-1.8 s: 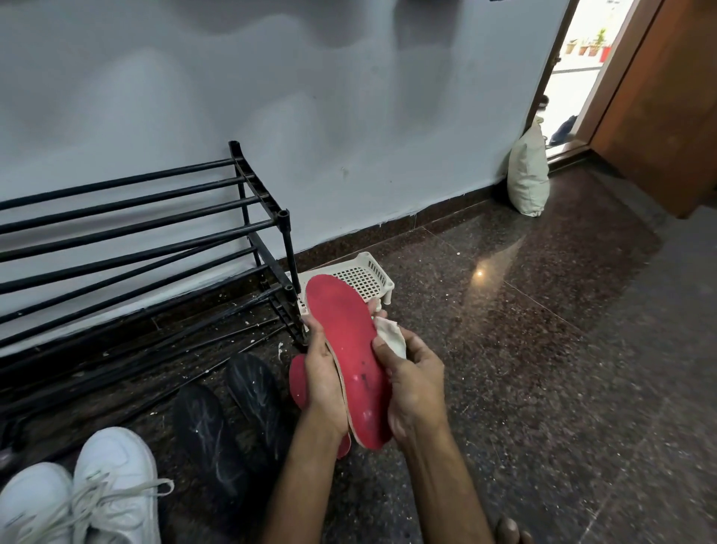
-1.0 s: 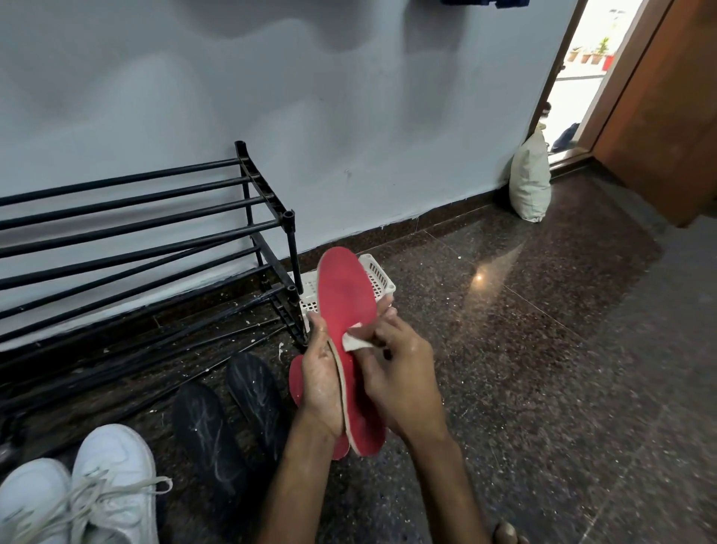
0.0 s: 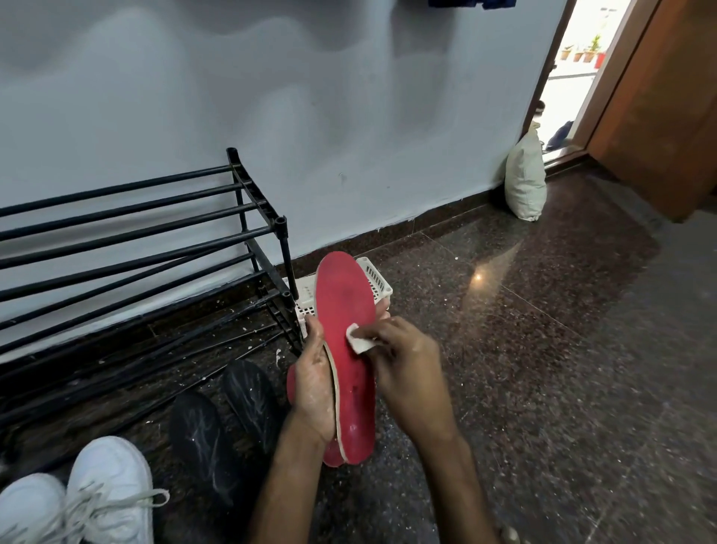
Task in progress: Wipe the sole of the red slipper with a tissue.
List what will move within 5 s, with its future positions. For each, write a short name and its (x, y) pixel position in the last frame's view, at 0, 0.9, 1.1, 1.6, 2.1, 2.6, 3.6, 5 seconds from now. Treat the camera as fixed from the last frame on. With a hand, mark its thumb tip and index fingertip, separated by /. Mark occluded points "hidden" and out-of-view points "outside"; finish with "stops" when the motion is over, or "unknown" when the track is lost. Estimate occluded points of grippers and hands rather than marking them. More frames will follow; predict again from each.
red insole with dark mark: (348, 357) (333, 354) (330, 353) (330, 348) (333, 353) (336, 357) (315, 345) (313, 342)
white tissue: (358, 339) (382, 336) (340, 389) (334, 376) (351, 337) (370, 345) (379, 390) (371, 345)
left hand: (314, 313)/(375, 312) (294, 315)/(349, 304) (294, 316)/(347, 306) (295, 318)/(351, 305) (297, 312)/(356, 305) (304, 320)/(353, 309) (279, 313)/(321, 291) (280, 317)/(343, 306)
right hand: (366, 343)/(355, 331) (382, 335)/(374, 323) (339, 386)/(328, 382) (340, 375)/(323, 370) (353, 341)/(347, 331) (366, 342)/(363, 337) (378, 397)/(373, 392) (372, 354)/(365, 340)

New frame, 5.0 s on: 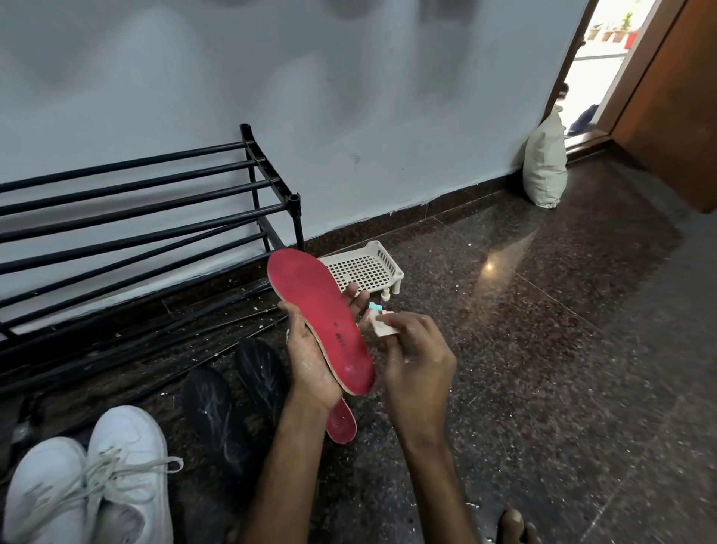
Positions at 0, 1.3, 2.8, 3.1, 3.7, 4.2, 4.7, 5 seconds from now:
red insole with dark mark: (325, 320) (339, 300) (331, 310) (354, 321) (383, 331) stops
white tissue: (383, 324) (367, 326) (396, 344) (427, 372) (442, 240) (440, 269) (413, 297) (443, 319)
left hand: (293, 294)/(355, 286) (313, 301)/(377, 290) (300, 294)/(338, 278) (327, 302)/(367, 287) (360, 303)/(406, 305) (357, 300)/(407, 304) (362, 305)/(396, 312) (351, 303)/(386, 308)
right hand: (384, 333)/(377, 318) (369, 329)/(365, 320) (399, 330)/(397, 317) (428, 352)/(432, 349) (445, 230)/(453, 215) (444, 257)/(452, 254) (408, 284)/(411, 277) (441, 301)/(444, 302)

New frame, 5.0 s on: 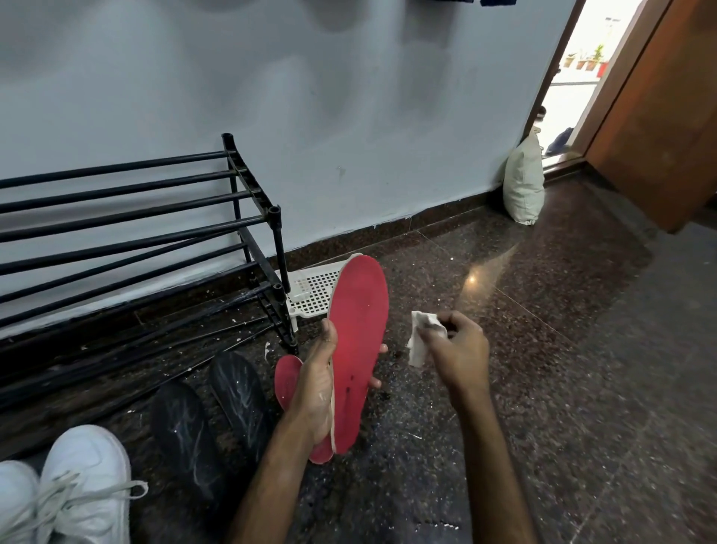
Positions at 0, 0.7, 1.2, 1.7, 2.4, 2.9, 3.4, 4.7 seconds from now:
red insole with dark mark: (356, 350) (351, 362) (349, 362) (332, 368) (313, 361) (348, 360) (378, 373) (371, 397)
red insole with wet streaks: (288, 384) (288, 384) (288, 384) (288, 384) (288, 384) (288, 384) (288, 384) (297, 396)
white tissue: (422, 335) (378, 332) (372, 332) (414, 328) (389, 407) (387, 400) (404, 444) hidden
left hand: (328, 319)/(365, 324) (336, 326)/(369, 338) (329, 331)/(365, 338) (291, 326)/(337, 318) (283, 333)/(316, 320) (316, 344)/(344, 334) (345, 372)/(359, 368) (285, 430)/(289, 437)
right hand: (421, 318)/(424, 319) (369, 316)/(377, 316) (375, 323)/(379, 316) (418, 323)/(422, 314) (385, 399)/(381, 388) (389, 392)/(393, 370) (395, 421)/(393, 418) (315, 428)/(320, 427)

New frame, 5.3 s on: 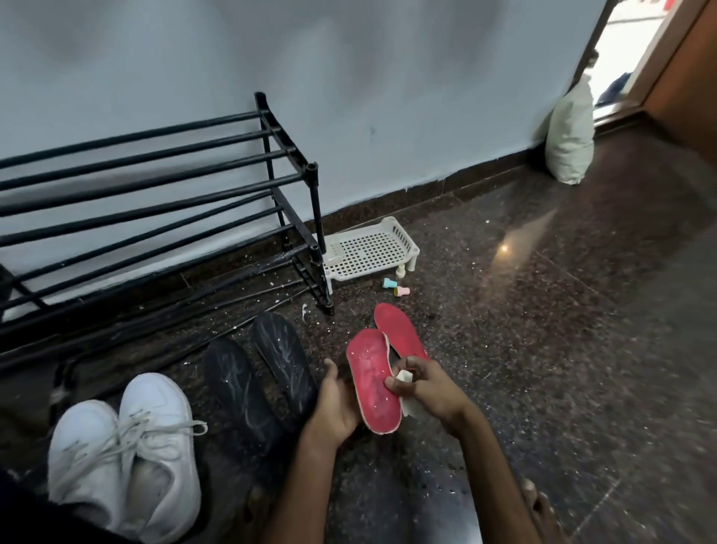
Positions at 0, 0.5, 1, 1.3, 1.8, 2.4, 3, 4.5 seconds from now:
red insole with wet streaks: (373, 380) (381, 343) (395, 315) (395, 315) (432, 349) (451, 342) (446, 330) (420, 342)
white tissue: (403, 384) (421, 352) (406, 322) (437, 364) (439, 304) (420, 287) (405, 337) (389, 277)
left hand: (331, 358)/(375, 369) (319, 262)/(381, 266) (313, 261)/(392, 251) (319, 260)/(383, 248) (351, 274)/(413, 276) (359, 277)/(413, 275) (350, 279)/(420, 279) (373, 287)/(422, 290)
right hand: (386, 385)/(395, 380) (392, 342)/(393, 335) (407, 315)/(422, 297) (435, 352)/(448, 339) (445, 294)/(454, 286) (426, 272)/(444, 263) (406, 323)/(421, 319) (399, 283)/(393, 275)

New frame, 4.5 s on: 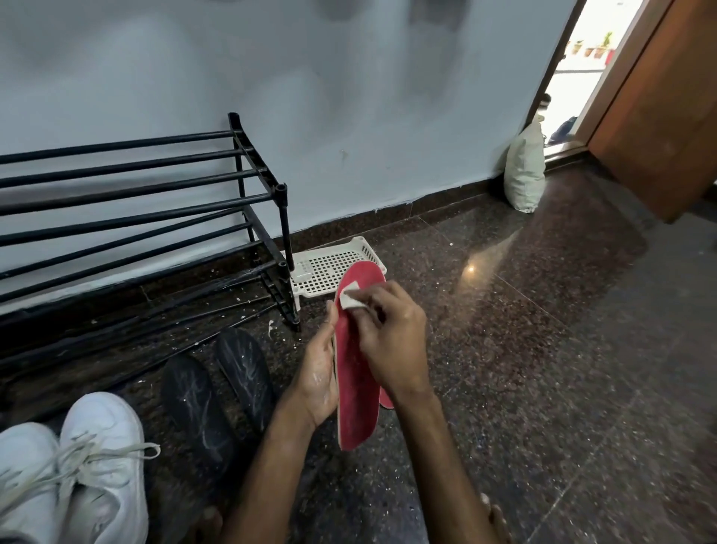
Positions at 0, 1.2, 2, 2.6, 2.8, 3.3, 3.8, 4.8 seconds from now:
red insole with wet streaks: (356, 357) (352, 363) (356, 354) (345, 349) (344, 348) (352, 347) (363, 333) (348, 336)
white tissue: (351, 296) (340, 298) (361, 259) (381, 299) (408, 291) (392, 301) (377, 290) (340, 320)
left hand: (335, 305)/(382, 308) (333, 302)/(377, 309) (325, 284)/(386, 299) (324, 282)/(373, 300) (315, 283)/(374, 302) (320, 287)/(378, 301) (334, 291)/(395, 298) (326, 298)/(370, 303)
right hand: (360, 301)/(355, 294) (343, 297)/(335, 291) (363, 259)/(356, 249) (373, 300)/(374, 296) (409, 279)/(408, 269) (381, 293)/(385, 288) (381, 289)/(381, 273) (342, 318)/(335, 313)

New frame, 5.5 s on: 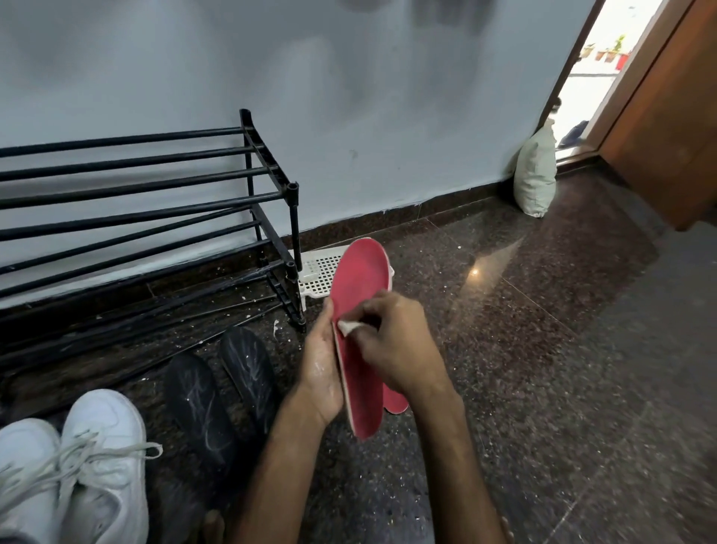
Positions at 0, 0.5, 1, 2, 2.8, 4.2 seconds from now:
red insole with wet streaks: (357, 341) (365, 333) (360, 349) (352, 355) (362, 357) (360, 357)
white tissue: (350, 328) (388, 292) (376, 288) (384, 323) (388, 278) (419, 320)
left hand: (337, 296)/(381, 303) (340, 300)/(389, 308) (339, 314)/(379, 323) (321, 315)/(367, 324) (344, 316)/(370, 318) (330, 311)/(364, 317)
right hand: (351, 320)/(346, 314) (390, 286)/(393, 278) (378, 285)/(374, 271) (381, 316)/(375, 307) (391, 284)/(388, 269) (420, 312)/(420, 302)

